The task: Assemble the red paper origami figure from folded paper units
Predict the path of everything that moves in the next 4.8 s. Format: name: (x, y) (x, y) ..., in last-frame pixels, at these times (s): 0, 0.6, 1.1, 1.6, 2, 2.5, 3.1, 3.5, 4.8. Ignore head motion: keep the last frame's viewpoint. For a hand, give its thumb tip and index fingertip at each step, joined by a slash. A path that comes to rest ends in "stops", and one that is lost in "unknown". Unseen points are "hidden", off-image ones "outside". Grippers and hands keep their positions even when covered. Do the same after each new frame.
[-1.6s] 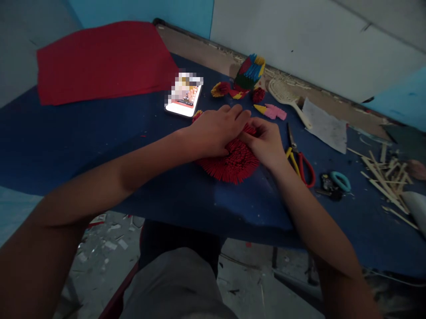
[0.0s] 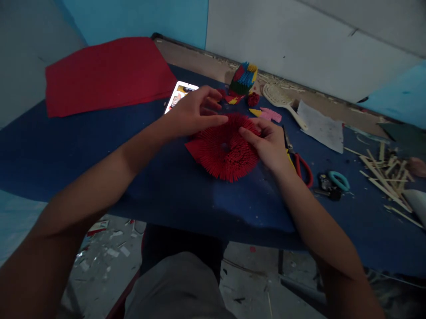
left hand: (225, 123)/(224, 103) (218, 140)/(220, 128) (217, 140)/(222, 129) (217, 141)/(224, 129) (218, 144)/(224, 129) (220, 145)/(225, 127) (213, 139)/(221, 130) (214, 139)/(220, 132) (216, 141)/(219, 133)
right hand: (236, 129)/(236, 125) (227, 130)/(231, 116) (228, 129)/(229, 120) (225, 146)/(229, 127) (224, 145)/(222, 138) (226, 145)/(222, 138) (225, 146)/(222, 137) (222, 147)/(221, 136) (223, 143)/(222, 137)

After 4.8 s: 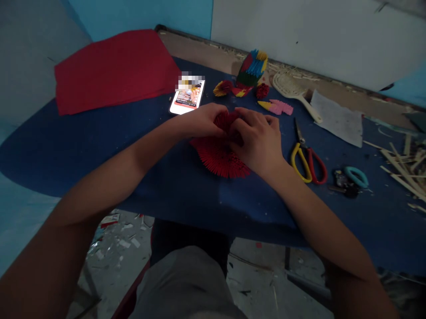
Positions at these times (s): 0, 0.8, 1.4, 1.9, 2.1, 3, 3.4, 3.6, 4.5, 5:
left hand: (224, 136)/(226, 128) (226, 136)/(229, 127) (229, 131)/(232, 131) (229, 132)/(234, 133) (230, 134)/(232, 134) (229, 135)/(231, 134) (233, 127)/(235, 127) (237, 125)/(234, 128) (230, 122)/(228, 123) (227, 143)/(241, 109)
right hand: (231, 138)/(229, 132) (235, 140)/(227, 126) (234, 143)/(229, 125) (234, 144)/(231, 126) (234, 143)/(230, 126) (234, 142)/(233, 117) (232, 145)/(232, 108) (231, 142)/(230, 108) (244, 134)/(254, 94) (244, 127)/(240, 126)

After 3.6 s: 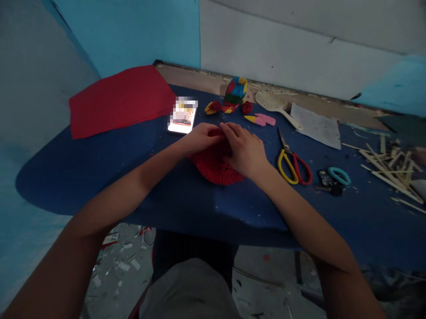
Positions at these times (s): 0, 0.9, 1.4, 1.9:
left hand: (226, 138)/(225, 141) (220, 136)/(219, 137) (219, 154)/(228, 125) (220, 149)/(231, 127)
right hand: (223, 153)/(219, 124) (233, 145)/(237, 112) (233, 139)/(229, 138) (230, 139)/(229, 138)

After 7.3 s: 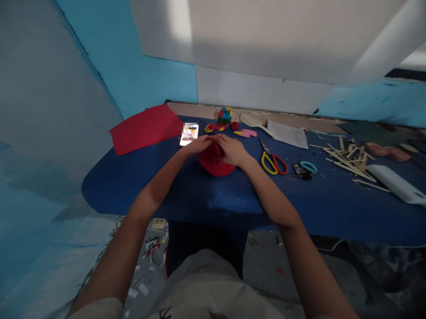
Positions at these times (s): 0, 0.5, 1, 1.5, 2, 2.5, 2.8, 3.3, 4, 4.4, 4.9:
red modular origami ring: (216, 155) (217, 157) (216, 153) (214, 156) (215, 150) (214, 152) (216, 143) (217, 145) (214, 152) (215, 152) (215, 145)
left hand: (213, 141)/(215, 145) (214, 142)/(216, 148) (214, 142)/(216, 144) (213, 150)/(213, 149) (211, 143)/(211, 141) (211, 146)/(209, 144) (209, 140)/(205, 137) (210, 143)/(213, 135) (212, 147)/(211, 141) (210, 147)/(209, 141) (208, 141)/(204, 136)
right hand: (219, 158)/(212, 137) (216, 155)/(210, 139) (218, 154)/(220, 126) (217, 151)/(214, 140) (217, 151)/(223, 129) (216, 148)/(215, 133) (217, 147)/(225, 123) (217, 148)/(224, 128) (215, 149)/(213, 135) (216, 149)/(216, 143) (217, 141)/(218, 134)

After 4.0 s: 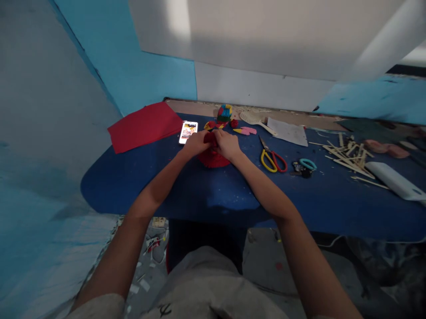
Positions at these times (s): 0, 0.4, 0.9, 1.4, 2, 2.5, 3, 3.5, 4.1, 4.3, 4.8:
left hand: (211, 144)/(211, 138) (209, 144)/(209, 139) (207, 138)/(204, 134) (213, 144)/(212, 139) (210, 148)/(211, 143) (207, 145)/(211, 137) (209, 143)/(213, 136) (209, 143)/(213, 137) (212, 143)/(213, 139) (213, 151)/(213, 148) (210, 151)/(213, 147)
right hand: (215, 146)/(212, 132) (215, 146)/(216, 140) (217, 138)/(218, 131) (218, 146)/(217, 147) (215, 150)/(213, 140) (213, 151)/(208, 136) (213, 152)/(213, 128) (216, 152)/(216, 130) (224, 145)/(222, 142) (219, 151)/(217, 148) (219, 151)/(214, 148)

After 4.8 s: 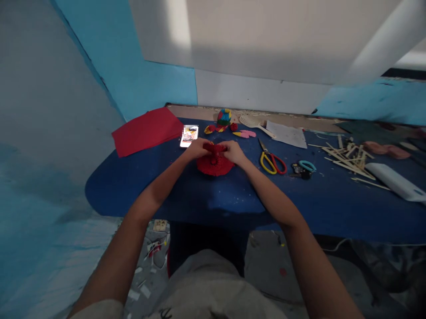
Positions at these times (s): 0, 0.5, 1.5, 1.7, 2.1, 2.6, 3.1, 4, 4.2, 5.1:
red modular origami ring: (215, 159) (214, 158) (211, 152) (210, 153) (214, 165) (215, 164) (216, 165) (225, 144) (225, 146) (224, 150)
left hand: (210, 154)/(213, 150) (211, 149)/(211, 148) (205, 144)/(206, 138) (207, 144)/(209, 137) (208, 152)/(213, 148) (191, 180)/(199, 155) (205, 183)/(213, 153) (216, 167)/(217, 126) (217, 169)/(217, 127) (214, 173)/(218, 132)
right hand: (219, 154)/(214, 151) (222, 149)/(217, 148) (217, 144)/(215, 139) (214, 144)/(213, 139) (217, 152)/(216, 151) (237, 163)/(237, 151) (223, 182)/(228, 162) (231, 171)/(239, 123) (230, 171)/(237, 126) (225, 175)/(230, 132)

